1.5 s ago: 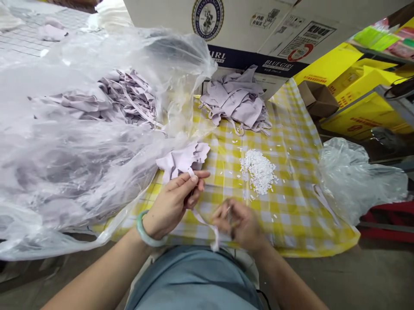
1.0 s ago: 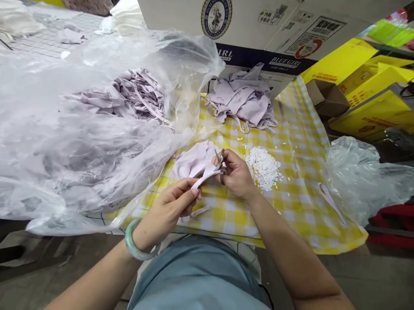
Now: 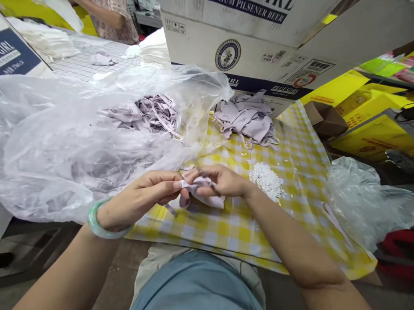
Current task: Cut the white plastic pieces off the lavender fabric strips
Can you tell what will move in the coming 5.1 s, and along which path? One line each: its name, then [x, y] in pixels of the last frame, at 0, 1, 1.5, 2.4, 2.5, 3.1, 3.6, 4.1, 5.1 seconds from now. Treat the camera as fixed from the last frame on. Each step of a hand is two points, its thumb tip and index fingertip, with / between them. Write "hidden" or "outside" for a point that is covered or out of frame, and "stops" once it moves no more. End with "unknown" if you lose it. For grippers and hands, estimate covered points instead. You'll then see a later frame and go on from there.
copper-handled scissors: [204, 183] [200, 194] [243, 209] [251, 213] [252, 214] [268, 217] [253, 199] [213, 174] [225, 173]
lavender fabric piece with straps: [204, 189] [203, 182] [216, 184] [228, 186] [229, 186] [235, 188] [214, 202] [217, 203] [218, 196]
left hand: [181, 181]/[182, 201] [184, 168]/[191, 181] [236, 195]/[239, 210] [249, 201]/[252, 215] [250, 202]/[253, 215] [266, 200]/[266, 214] [200, 177]/[204, 173] [192, 161]/[188, 164] [214, 184]/[217, 192]
right hand: [199, 195]/[198, 188] [190, 197]/[195, 191] [228, 222]/[242, 221] [239, 222]/[257, 228] [239, 222]/[258, 229] [258, 217]/[273, 233] [240, 204]/[248, 206] [206, 176]/[207, 172] [213, 183]/[214, 177]

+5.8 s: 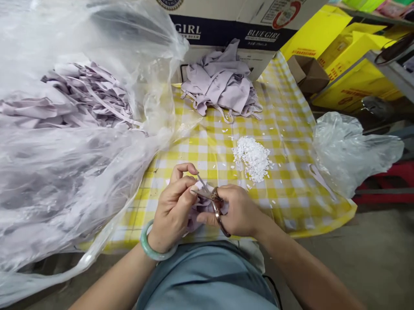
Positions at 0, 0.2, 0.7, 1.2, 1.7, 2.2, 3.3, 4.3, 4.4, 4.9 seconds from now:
copper-handled scissors: [212, 197] [213, 197] [213, 198] [231, 196] [252, 196] [244, 106] [210, 169] [218, 181] [218, 181] [215, 167]
lavender fabric piece with straps: [197, 205] [198, 206] [199, 204] [181, 190] [209, 203] [219, 100] [219, 91] stops
lavender fabric piece with straps: hidden hidden hidden hidden hidden hidden hidden [89, 117] [89, 117] [145, 142]
left hand: [195, 184]/[201, 199] [196, 187]/[203, 201] [201, 190]/[206, 204] [226, 186]/[231, 200] [216, 186]/[215, 194] [218, 100]/[217, 98] [114, 96]/[106, 89] [138, 160]/[134, 164] [134, 153]/[123, 159] [189, 190]/[202, 194]
right hand: [195, 219]/[217, 213] [195, 219]/[219, 214] [195, 219]/[219, 213] [220, 210]/[239, 216] [234, 208]/[242, 198] [233, 106]/[241, 109] [193, 182]/[209, 170] [218, 187]/[218, 184] [214, 185]/[218, 184] [186, 177]/[202, 163]

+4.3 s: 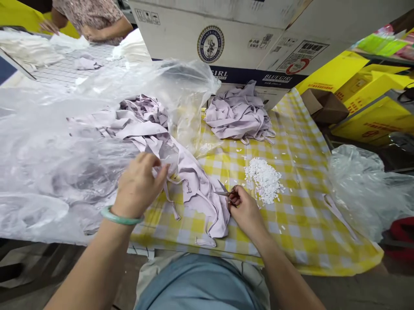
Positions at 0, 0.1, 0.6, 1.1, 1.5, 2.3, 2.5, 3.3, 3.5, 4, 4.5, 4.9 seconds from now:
copper-handled scissors: [229, 195] [229, 194] [230, 178] [245, 169] [220, 186] [253, 216] [253, 217] [268, 222] [282, 220] [259, 218] stops
lavender fabric piece with straps: [144, 131] [144, 131] [183, 152] [207, 176] [209, 173] [228, 180] [228, 179] [239, 182] [237, 181] [230, 180] stops
left hand: [168, 165]/[164, 168] [165, 160]/[155, 163] [211, 191]/[219, 196] [209, 193]/[211, 204] [205, 179]/[213, 197] [248, 202]/[253, 216] [250, 202]/[253, 214] [271, 206]/[270, 220] [270, 205]/[269, 220] [255, 202]/[256, 218] [259, 209]/[263, 223] [260, 209]/[265, 224]
right hand: [228, 200]/[229, 197] [225, 197]/[229, 197] [206, 183]/[219, 174] [227, 180]/[234, 177] [203, 197]/[209, 192] [238, 229]/[261, 234] [240, 229]/[261, 235] [259, 222]/[274, 240] [269, 220]/[280, 232] [243, 229]/[264, 234] [247, 229]/[269, 236] [253, 223]/[271, 236]

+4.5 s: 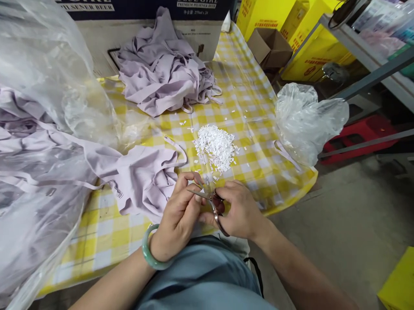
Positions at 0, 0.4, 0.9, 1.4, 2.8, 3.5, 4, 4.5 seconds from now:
copper-handled scissors: [211, 198] [214, 196] [231, 185] hidden [153, 155] [165, 147] [157, 126] [118, 204]
lavender fabric piece with straps: [149, 175] [152, 175] [150, 173] [138, 191] [120, 206] [110, 212] [129, 204] [81, 215]
left hand: [199, 194]/[207, 207] [202, 191]/[210, 206] [207, 185]/[211, 202] [213, 244]/[220, 250] [81, 224]/[115, 237] [77, 249]/[150, 241] [100, 252]/[110, 269] [30, 244]/[45, 258]
right hand: [195, 217]/[222, 211] [203, 206]/[226, 209] [218, 191]/[234, 198] unknown

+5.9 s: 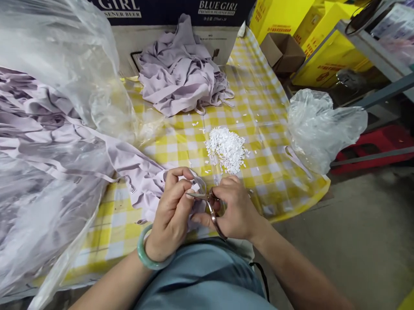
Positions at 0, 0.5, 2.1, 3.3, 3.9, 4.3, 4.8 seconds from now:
copper-handled scissors: [208, 197] [208, 197] [228, 18] [208, 191] [176, 84] [158, 120] [189, 152]
lavender fabric piece with straps: [162, 191] [162, 190] [187, 55] [180, 73] stops
lavender fabric piece with straps: [139, 177] [139, 177] [139, 177] [162, 188] [159, 146] [146, 157] [135, 166]
left hand: [190, 190]/[199, 201] [195, 191]/[203, 201] [144, 59]/[138, 42] [154, 233]/[150, 244] [179, 187]/[174, 181] [162, 191]/[174, 193] [119, 199]/[140, 212]
right hand: [190, 218]/[217, 212] [191, 214]/[219, 212] [198, 22]/[218, 27] [196, 205]/[202, 199] [127, 84]/[155, 100] [135, 140]/[147, 126] [144, 177]/[154, 172]

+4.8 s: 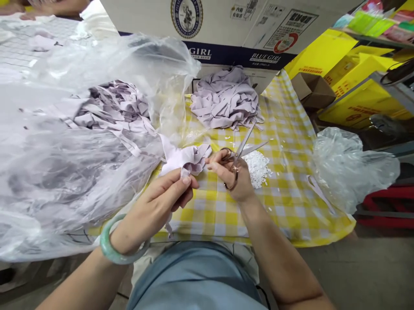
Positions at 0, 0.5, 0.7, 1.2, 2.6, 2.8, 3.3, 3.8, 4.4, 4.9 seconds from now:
copper-handled scissors: [237, 158] [204, 160] [223, 174] [207, 189] [234, 199] [235, 199] [239, 202] [262, 196] [208, 168] [231, 148]
lavender fabric piece with straps: [186, 160] [189, 170] [189, 179] [198, 186] [208, 181] [208, 181] [210, 182] [206, 178] [190, 171] [199, 167]
left hand: [192, 177]/[198, 191] [192, 176]/[212, 182] [187, 164]/[202, 180] [204, 170]/[209, 187] [228, 188]/[229, 204] [228, 188]/[231, 204] [236, 188]/[234, 204] [225, 194]/[226, 199] [180, 165]/[177, 171] [186, 185]/[187, 197]
right hand: [203, 167]/[207, 166] [188, 171]/[189, 172] [186, 187]/[190, 168] [186, 204]/[193, 193] [218, 208]/[238, 214] [219, 208]/[240, 214] [228, 206]/[244, 218] [244, 199]/[252, 202] [193, 169]/[201, 170] [204, 155]/[207, 152]

